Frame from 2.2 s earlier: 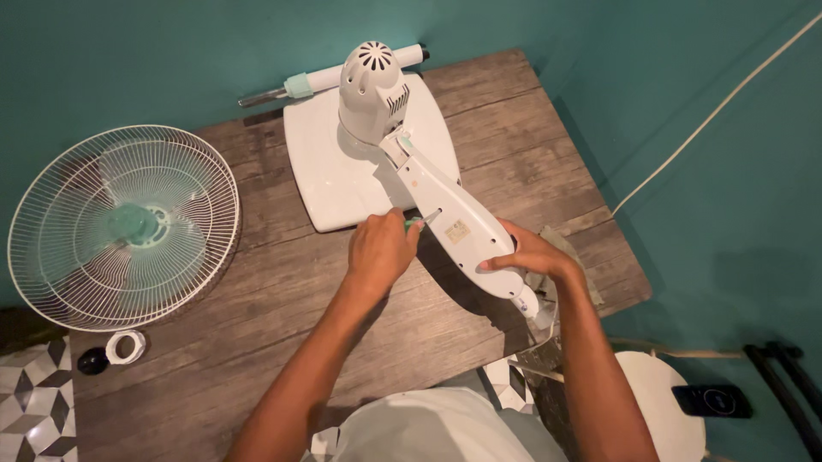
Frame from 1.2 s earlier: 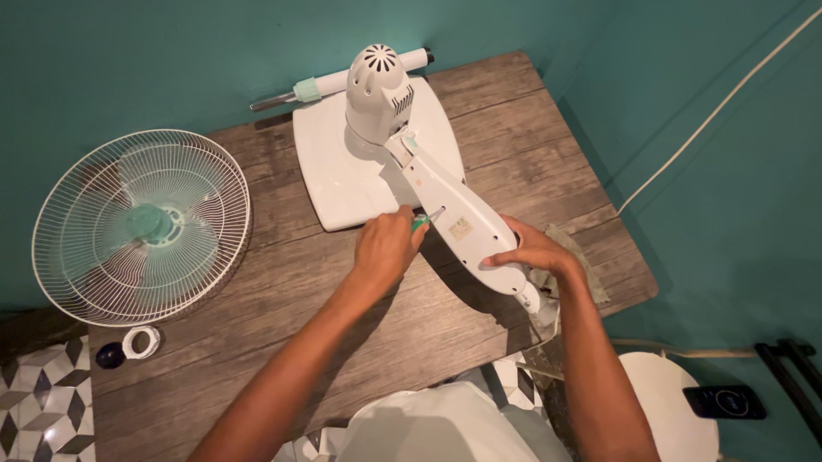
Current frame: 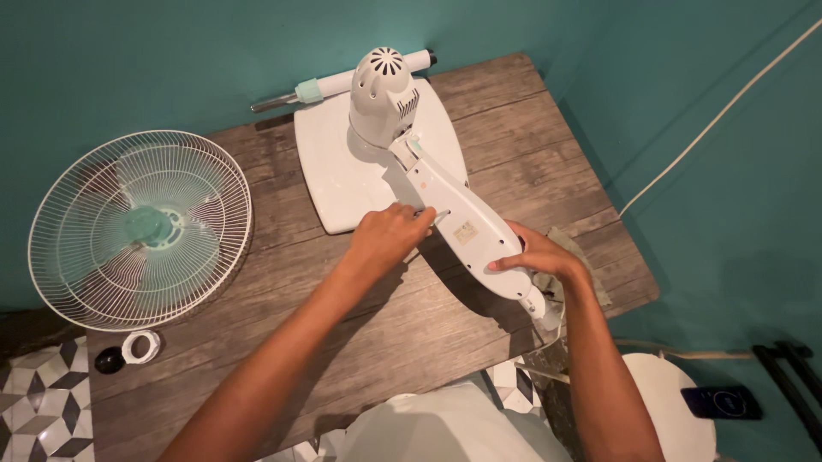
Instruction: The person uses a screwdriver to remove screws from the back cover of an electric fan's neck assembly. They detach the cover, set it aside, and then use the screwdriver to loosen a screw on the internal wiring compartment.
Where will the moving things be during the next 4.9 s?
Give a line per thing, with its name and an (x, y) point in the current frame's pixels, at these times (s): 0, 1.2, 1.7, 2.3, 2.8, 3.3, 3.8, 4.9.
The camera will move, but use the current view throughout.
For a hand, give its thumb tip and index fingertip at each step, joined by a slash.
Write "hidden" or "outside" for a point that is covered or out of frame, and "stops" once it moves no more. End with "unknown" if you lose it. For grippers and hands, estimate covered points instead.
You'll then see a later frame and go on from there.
left hand: (432, 231)/(425, 215) (434, 224)/(419, 212) (438, 234)/(422, 223) (427, 236)/(409, 230) (428, 238)/(414, 218) (420, 241)/(407, 209) (417, 249)/(397, 210) (425, 232)/(401, 227)

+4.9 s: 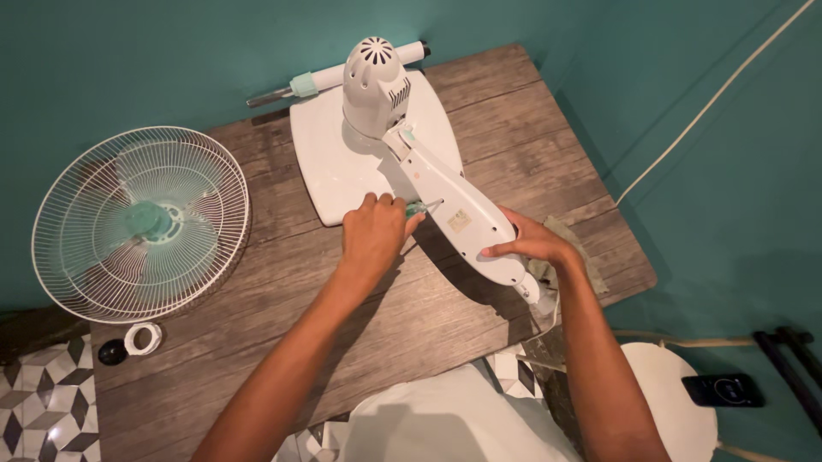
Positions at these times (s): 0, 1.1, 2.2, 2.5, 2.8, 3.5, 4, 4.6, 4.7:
left hand: (420, 220)/(396, 215) (423, 223)/(398, 221) (405, 235)/(400, 213) (421, 214)/(394, 207) (414, 224)/(400, 202) (414, 237)/(393, 202) (403, 226)/(393, 205) (412, 217)/(389, 211) (418, 219)/(391, 211)

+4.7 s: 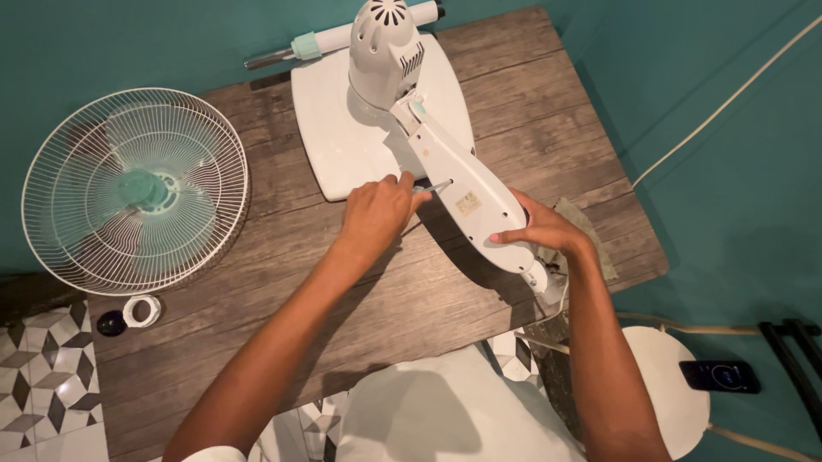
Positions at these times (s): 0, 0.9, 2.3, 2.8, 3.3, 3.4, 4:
green-handled screwdriver: (423, 190) (417, 203) (478, 296) (490, 300) (500, 301) (499, 304) (508, 293)
left hand: (428, 201)/(400, 192) (430, 222)/(396, 205) (467, 311)/(464, 292) (476, 322)/(487, 307) (497, 317)/(494, 305) (501, 313)/(486, 307) (499, 312)/(506, 302)

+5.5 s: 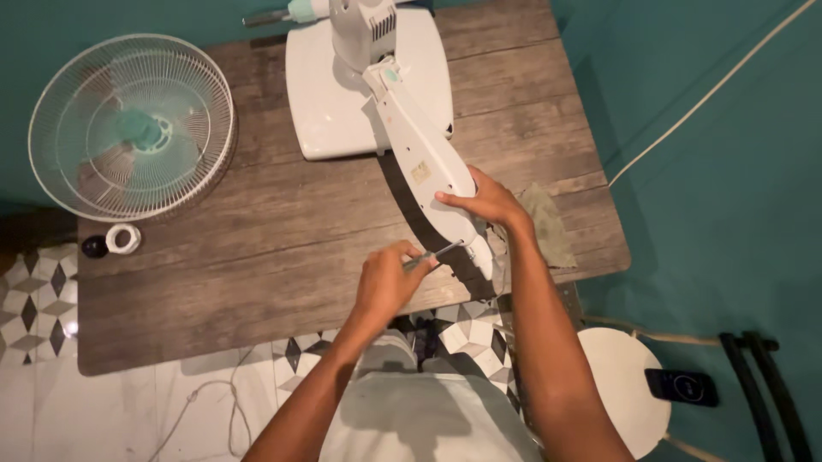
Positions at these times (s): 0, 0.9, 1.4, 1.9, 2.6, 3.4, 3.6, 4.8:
left hand: (436, 259)/(419, 250) (427, 275)/(411, 260) (435, 284)/(415, 264) (422, 263)/(404, 259) (414, 272)/(389, 270) (416, 260)/(387, 258) (423, 265)/(397, 250) (409, 272)/(385, 247)

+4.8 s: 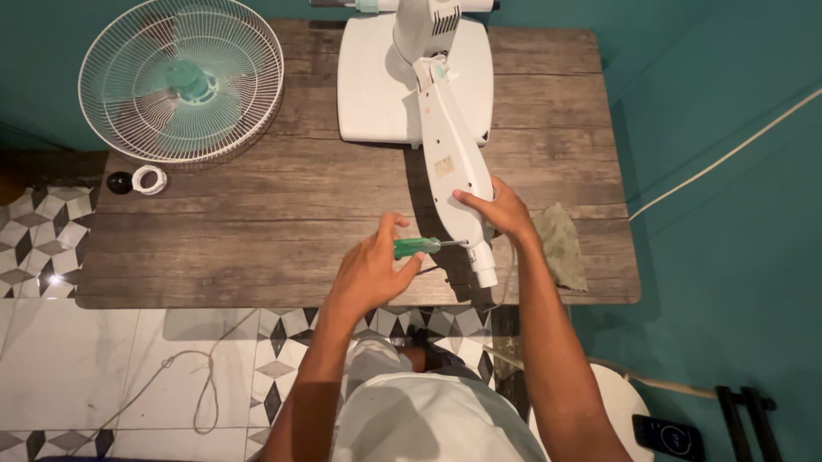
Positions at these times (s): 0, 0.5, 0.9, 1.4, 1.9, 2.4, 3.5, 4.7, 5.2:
green-handled screwdriver: (426, 245) (422, 248) (427, 247) (428, 251) (424, 256) (422, 255) (422, 260) (447, 251) (516, 245)
left hand: (423, 252)/(403, 226) (413, 250)/(393, 250) (424, 256)/(402, 242) (426, 261)/(409, 244) (420, 268)/(400, 253) (418, 255)/(396, 256) (420, 260)/(400, 270) (442, 272)/(449, 262) (528, 256)/(519, 246)
right hand: (457, 193)/(468, 184) (455, 195)/(468, 187) (455, 193)/(463, 186) (461, 195)/(473, 188) (457, 195)/(473, 184) (456, 195)/(472, 183) (453, 197)/(471, 181) (438, 205)/(472, 184) (528, 218)/(523, 218)

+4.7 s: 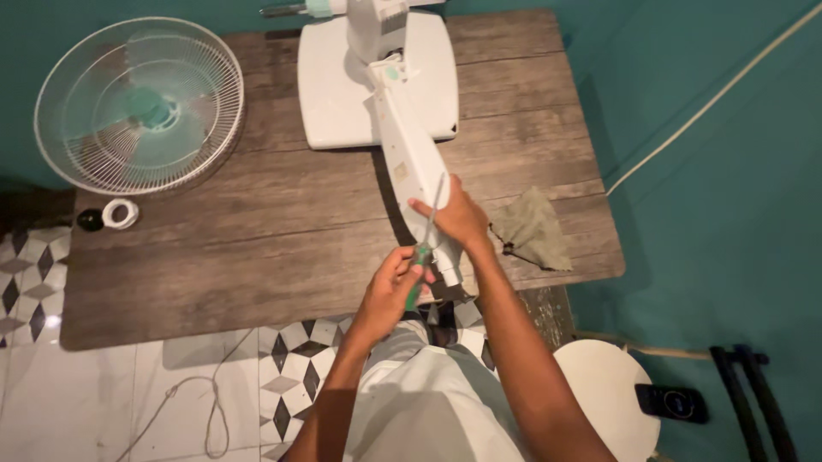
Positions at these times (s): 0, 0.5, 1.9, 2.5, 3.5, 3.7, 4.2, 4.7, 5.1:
green-handled screwdriver: (425, 246) (490, 235) (542, 235) stops
white fan motor and neck assembly: (401, 128) (410, 122) (416, 112) (416, 109) (378, 137) (365, 143) (349, 145) (329, 152) (312, 137)
left hand: (417, 268)/(424, 258) (502, 243)/(493, 234) (444, 147)/(382, 142) (435, 143)/(412, 136) (387, 179)/(400, 176) (368, 187)/(394, 180) (358, 186)/(378, 180) (350, 186)/(360, 182) (332, 190)/(327, 184)
right hand: (409, 202)/(442, 178) (501, 204)/(496, 205) (469, 200)/(453, 194) (444, 203)/(439, 182) (418, 227)/(433, 180) (409, 231)/(421, 180) (396, 221)/(402, 170) (391, 213)/(390, 169) (389, 203)/(384, 157)

